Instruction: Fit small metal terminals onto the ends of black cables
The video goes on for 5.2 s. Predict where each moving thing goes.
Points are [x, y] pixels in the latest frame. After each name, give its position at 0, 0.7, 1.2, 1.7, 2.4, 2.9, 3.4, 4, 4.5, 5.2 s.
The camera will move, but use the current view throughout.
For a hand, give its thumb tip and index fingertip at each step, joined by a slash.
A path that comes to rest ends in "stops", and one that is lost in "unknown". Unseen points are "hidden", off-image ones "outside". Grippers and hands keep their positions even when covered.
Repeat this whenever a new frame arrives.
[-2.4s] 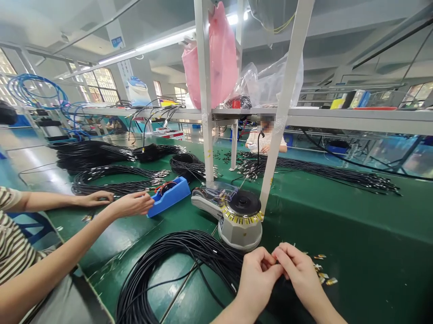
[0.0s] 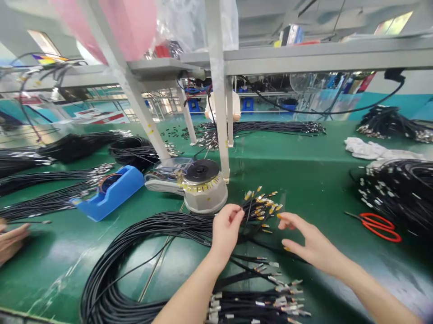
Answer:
black cable with metal terminal: hidden [267, 256] [263, 224] [243, 212] [241, 211] [243, 211] [245, 210] [238, 209] [245, 211] [245, 212]
small piece of yellow tape: [279, 216] [300, 208] [262, 187] [247, 213] [241, 210] [242, 210] [244, 212] stops
left hand: [242, 212]/[243, 213] [267, 247]/[273, 243] [265, 225]/[262, 220] [247, 213]/[244, 219] [242, 212]/[244, 217] [243, 213]/[245, 217] [245, 215]/[245, 218] [246, 212]/[243, 218] [249, 216]/[246, 220] [248, 219]/[246, 222]
right hand: [286, 239]/[278, 218] [310, 229]/[297, 212] [263, 213]/[261, 190] [247, 209]/[249, 219] [243, 208]/[245, 216] [243, 210]/[244, 218] [247, 207]/[250, 219] stops

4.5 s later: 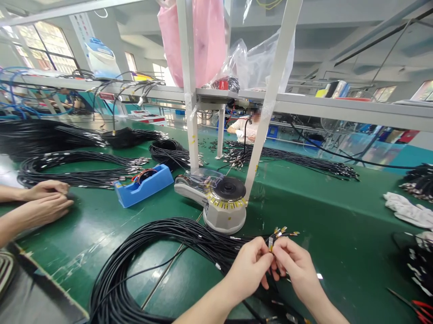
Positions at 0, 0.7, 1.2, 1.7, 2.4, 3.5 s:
black cable with metal terminal: [271, 247] [270, 247] [270, 248] [261, 244] [272, 247] [279, 269]
left hand: [274, 253]/[270, 257] [272, 256]/[269, 260] [276, 253]/[268, 261] [262, 237]/[263, 260] [277, 253]/[270, 256] [286, 260]/[287, 276]
right hand: [272, 244]/[276, 260] [274, 245]/[277, 260] [272, 246]/[275, 261] [272, 241]/[267, 241] [275, 241]/[276, 252] [279, 249]/[280, 259]

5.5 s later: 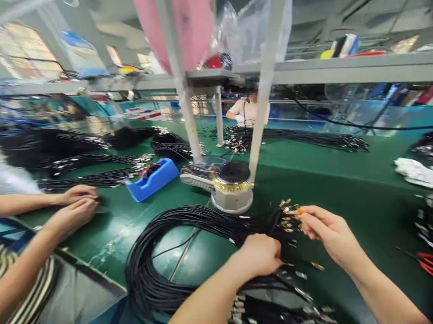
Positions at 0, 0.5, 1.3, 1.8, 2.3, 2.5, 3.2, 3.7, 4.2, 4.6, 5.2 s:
black cable with metal terminal: hidden [293, 266] [286, 235] [268, 211] [269, 211] [269, 211] [264, 210] [268, 214] [266, 211] [267, 211] [270, 216]
small piece of yellow tape: [298, 213] [297, 254] [297, 215] [283, 203] [268, 212] [269, 211] [269, 213] [269, 214] [267, 211] [267, 209] hidden
left hand: [282, 265]/[280, 262] [287, 270]/[286, 265] [284, 238]/[287, 240] [269, 213]/[268, 213] [269, 212]/[270, 213] [269, 213]/[270, 213] [264, 209]/[263, 215] [273, 215]/[269, 214] [269, 213]/[263, 216] [265, 209]/[266, 221] [269, 211]/[270, 227]
right hand: [302, 215]/[298, 216] [308, 276]/[295, 256] [293, 234]/[295, 216] [284, 205]/[286, 216] [270, 210]/[273, 222] [270, 210]/[274, 222] [264, 210]/[265, 220] [276, 202]/[268, 205] [272, 206]/[269, 211] [271, 204]/[269, 216] [271, 210]/[268, 217]

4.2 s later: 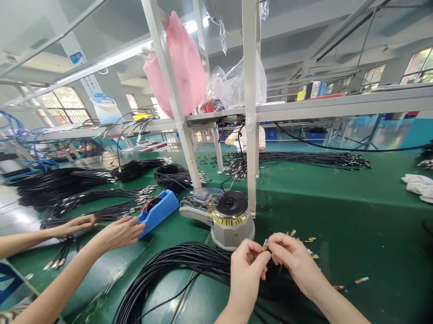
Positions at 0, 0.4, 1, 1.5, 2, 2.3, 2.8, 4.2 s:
small piece of yellow tape: hidden hidden hidden hidden hidden [242, 218] [274, 240] [281, 235]
left hand: [268, 251]/[262, 254] [263, 245]/[266, 260] [267, 248]/[270, 268] [265, 263]/[268, 270] [288, 299]/[280, 275] [299, 323]/[290, 309] outside [275, 258]/[275, 256]
right hand: [269, 242]/[268, 248] [268, 240]/[268, 254] [268, 247]/[266, 255] [272, 236]/[274, 249] [259, 217]/[258, 223] [242, 215]/[244, 225] [277, 242]/[280, 255] [281, 247]/[280, 239]

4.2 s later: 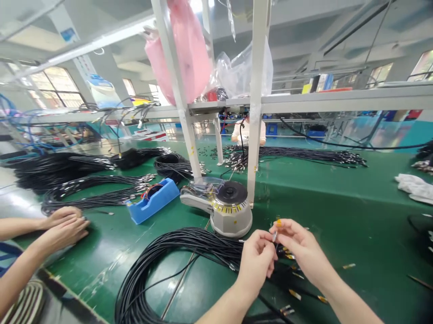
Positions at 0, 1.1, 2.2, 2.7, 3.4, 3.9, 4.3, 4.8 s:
black cable with metal terminal: [274, 239] [271, 237] [268, 238] [266, 237] [263, 243] [269, 239] [271, 238] [276, 243]
small piece of yellow tape: [278, 222] [269, 222] [267, 238] [266, 238] [264, 241] [269, 238] [271, 239] hidden
left hand: [272, 242]/[271, 241] [273, 241]/[268, 244] [268, 243]/[270, 246] [264, 234]/[263, 248] [262, 231]/[261, 244] [270, 239]/[266, 243] [271, 239]/[270, 248] [275, 251]/[278, 256]
right hand: [278, 232]/[277, 226] [272, 238]/[269, 224] [269, 236]/[276, 251] [267, 238]/[274, 254] [272, 239]/[270, 242] [272, 233]/[272, 244] [272, 234]/[274, 245] [278, 232]/[279, 240]

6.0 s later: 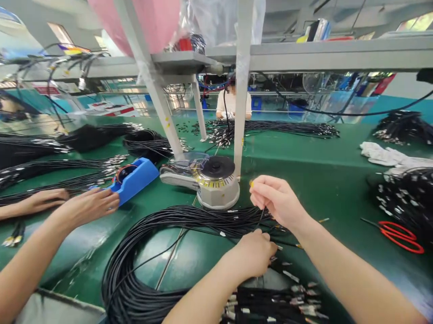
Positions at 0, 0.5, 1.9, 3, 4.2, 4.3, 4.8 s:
black cable with metal terminal: hidden [282, 254] [253, 200] [256, 200] [252, 201] stops
small piece of yellow tape: [252, 184] [290, 203] [254, 186] [255, 189] [252, 201] stops
left hand: [269, 261]/[271, 256] [279, 255]/[278, 256] [255, 200]/[253, 206] [257, 201]/[255, 208] [254, 201]/[252, 207] stops
right hand: [253, 186]/[256, 194] [292, 204]/[296, 215] [255, 195]/[252, 187] [255, 201]/[252, 193] [254, 199]/[258, 212] stops

